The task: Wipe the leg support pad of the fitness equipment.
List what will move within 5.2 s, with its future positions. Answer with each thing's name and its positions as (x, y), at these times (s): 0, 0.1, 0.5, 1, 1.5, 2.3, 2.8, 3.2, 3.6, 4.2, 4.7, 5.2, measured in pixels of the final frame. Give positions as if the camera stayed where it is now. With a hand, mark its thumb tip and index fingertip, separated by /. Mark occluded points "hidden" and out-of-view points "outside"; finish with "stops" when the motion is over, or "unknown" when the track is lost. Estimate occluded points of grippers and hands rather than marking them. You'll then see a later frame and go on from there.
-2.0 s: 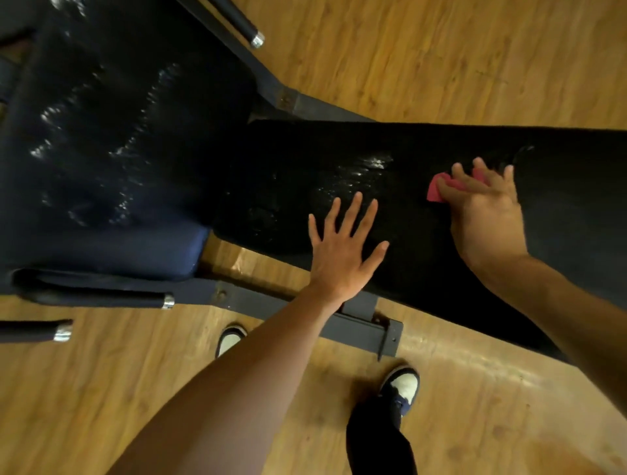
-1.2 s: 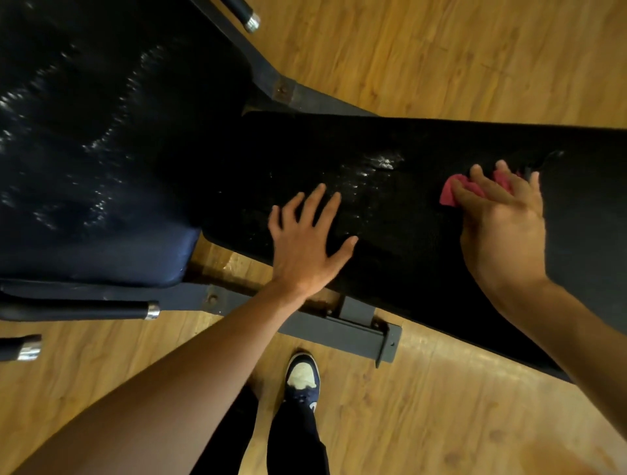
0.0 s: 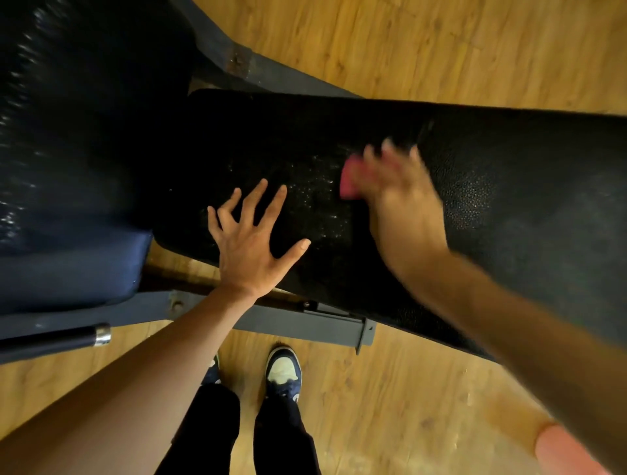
pink and black cleaning cloth: (366, 173) (356, 279) (389, 118) (443, 106) (443, 129) (438, 132) (385, 205) (383, 177) (380, 114) (367, 100) (357, 135) (337, 260)
left hand: (308, 234)/(282, 190) (307, 233)/(282, 189) (307, 234)/(283, 190) (300, 239)/(283, 185) (301, 241)/(286, 186) (300, 245)/(286, 185) (300, 245)/(286, 186) (299, 246)/(285, 185) (301, 245)/(284, 186) (296, 244)/(286, 186) (296, 244)/(285, 186) (284, 243)/(283, 185)
right hand: (390, 195)/(362, 168) (386, 299)/(350, 259) (400, 145)/(376, 116) (452, 125)/(436, 100) (450, 153)/(439, 113) (441, 157)/(426, 122) (395, 224)/(377, 180) (390, 205)/(373, 173) (392, 134)/(374, 107) (371, 118)/(358, 86) (367, 150)/(347, 118) (346, 289)/(317, 254)

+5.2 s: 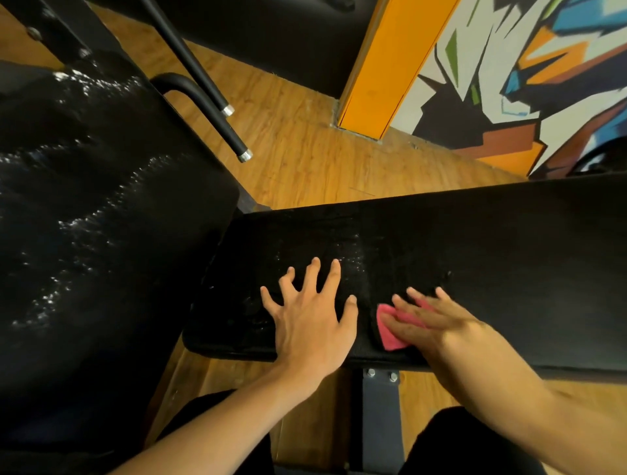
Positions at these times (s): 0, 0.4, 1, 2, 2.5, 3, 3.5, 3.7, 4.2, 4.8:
pink and black cleaning cloth: (402, 322) (389, 295) (376, 350) (370, 290) (360, 258) (350, 239) (333, 219) (328, 220) (329, 231) (335, 262)
left hand: (352, 295)/(336, 255) (349, 294)/(335, 258) (349, 294)/(335, 258) (309, 306)/(300, 265) (257, 306)/(251, 270) (256, 308)/(258, 274) stops
right hand: (418, 361)/(380, 315) (404, 313)/(373, 283) (394, 373)/(361, 343) (369, 314)/(364, 285) (365, 279)/(350, 253) (358, 257)/(341, 245) (334, 220)/(331, 219) (333, 222)/(324, 219) (336, 230)/(328, 220) (358, 286)/(332, 255)

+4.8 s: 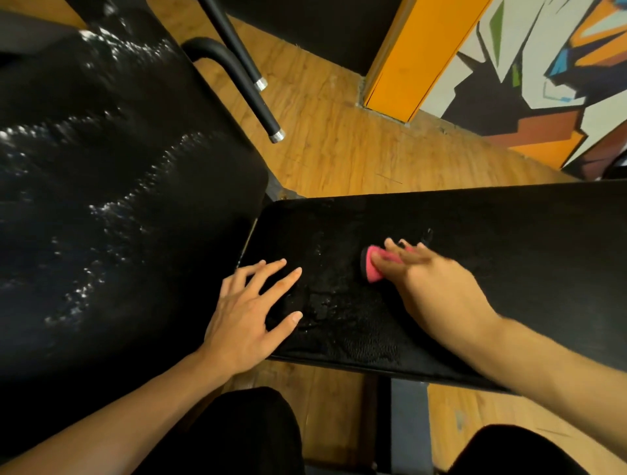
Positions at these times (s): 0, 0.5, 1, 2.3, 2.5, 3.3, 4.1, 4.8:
pink and black cleaning cloth: (383, 261) (372, 226) (389, 252) (407, 201) (469, 196) (336, 196) (298, 196) (399, 225)
right hand: (408, 288)/(380, 253) (381, 242)/(361, 226) (367, 287)/(379, 252) (372, 227)/(394, 207) (431, 222)/(458, 210) (317, 217)/(330, 206) (289, 217)/(287, 205) (412, 260)/(386, 222)

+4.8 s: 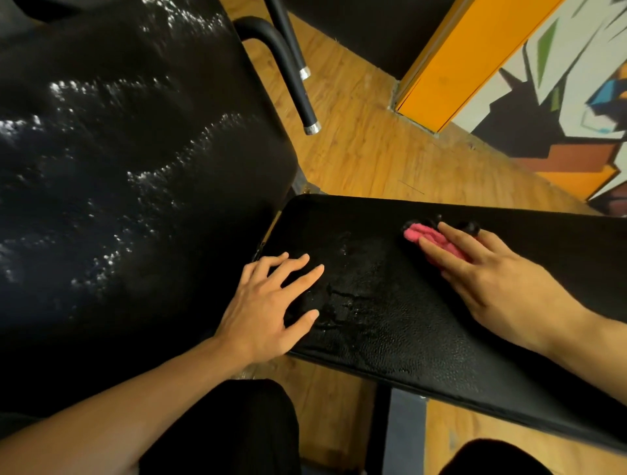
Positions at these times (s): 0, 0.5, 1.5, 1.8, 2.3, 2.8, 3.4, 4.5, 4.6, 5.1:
pink and black cleaning cloth: (436, 237) (347, 202) (304, 195) (388, 201) (291, 208) (382, 231) (426, 254) (374, 258) (331, 242) (372, 253)
right hand: (445, 275)/(423, 231) (353, 219)/(330, 191) (316, 210)/(295, 201) (406, 221)/(382, 210) (304, 219)/(290, 219) (384, 250)/(368, 237) (439, 269)/(409, 260) (380, 281)/(359, 267) (337, 259)/(318, 248) (390, 271)/(364, 263)

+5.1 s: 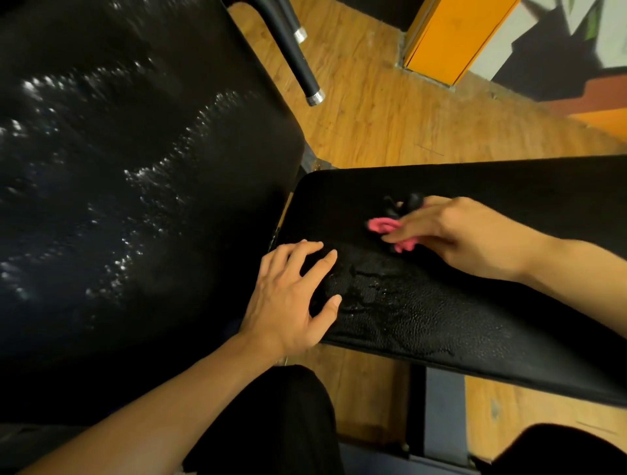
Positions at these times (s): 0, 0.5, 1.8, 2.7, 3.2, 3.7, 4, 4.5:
pink and black cleaning cloth: (395, 227) (333, 219) (412, 257) (271, 256) (401, 270) (417, 294) (344, 272) (462, 273)
left hand: (337, 295)/(331, 253) (334, 293)/(329, 254) (247, 291)/(245, 224) (242, 284)/(245, 224) (245, 285)/(245, 225) stops
right hand: (417, 244)/(388, 238) (336, 234)/(320, 232) (426, 281)/(389, 254) (272, 266)/(259, 262) (409, 292)/(377, 275) (431, 315)/(394, 300) (349, 294)/(320, 276) (475, 312)/(442, 274)

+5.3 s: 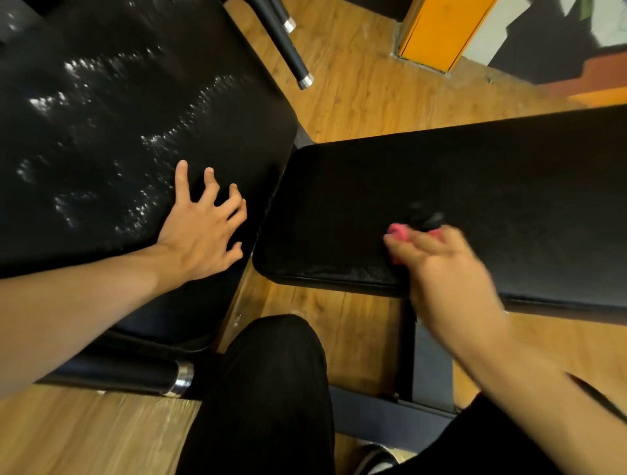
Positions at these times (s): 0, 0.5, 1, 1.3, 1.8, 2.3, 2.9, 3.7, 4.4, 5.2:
pink and black cleaning cloth: (409, 236) (350, 274) (266, 256) (428, 272) (296, 257) (310, 270) (271, 268) (300, 273) (400, 278) (516, 295)
left hand: (246, 242)/(246, 194) (245, 240)/(243, 193) (245, 243)/(245, 195) (246, 242)/(245, 194) (246, 242)/(246, 195) (252, 242)/(245, 195) (240, 263)/(249, 214) (213, 275)/(236, 227) (276, 282)/(290, 230) (352, 280)/(362, 232)
right hand: (416, 280)/(388, 236) (374, 294)/(341, 263) (269, 282)/(251, 244) (447, 310)/(409, 275) (305, 291)/(283, 255) (332, 287)/(302, 267) (292, 288)/(265, 260) (329, 289)/(296, 266) (423, 290)/(390, 261) (532, 308)/(495, 289)

